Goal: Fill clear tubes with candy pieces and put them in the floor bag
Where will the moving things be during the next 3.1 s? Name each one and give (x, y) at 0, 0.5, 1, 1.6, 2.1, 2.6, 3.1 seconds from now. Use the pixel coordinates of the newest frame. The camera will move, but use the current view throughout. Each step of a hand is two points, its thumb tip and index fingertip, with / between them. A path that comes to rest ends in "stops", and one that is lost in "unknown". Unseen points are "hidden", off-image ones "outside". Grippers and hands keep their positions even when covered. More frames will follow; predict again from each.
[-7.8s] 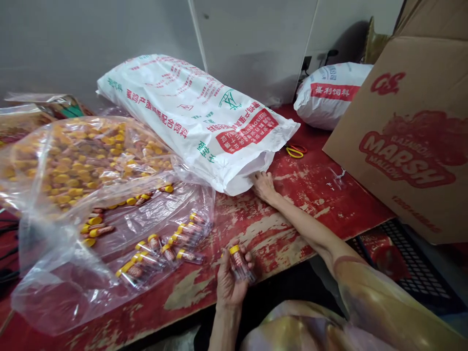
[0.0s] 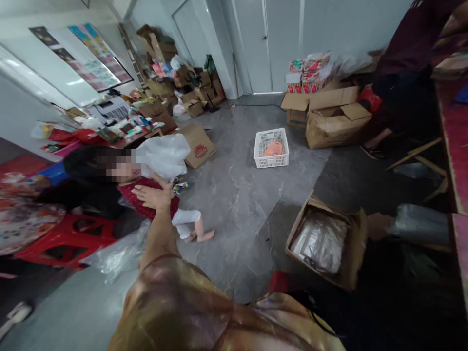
left hand: (173, 182)/(140, 185) (260, 200)/(257, 199) outside outside outside unknown

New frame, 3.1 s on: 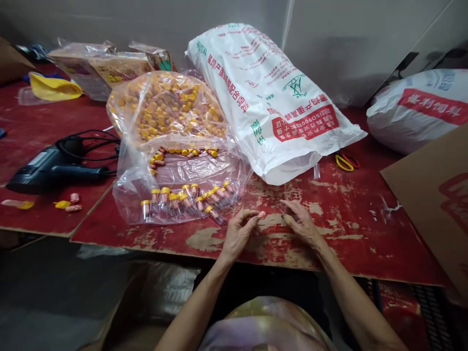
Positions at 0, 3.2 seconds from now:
pink candy piece: (260, 214) (245, 221)
clear tube: (317, 171) (273, 218)
left hand: (259, 216)/(259, 215) (244, 222)/(243, 218)
right hand: (284, 215)/(279, 202) (269, 219)/(268, 211)

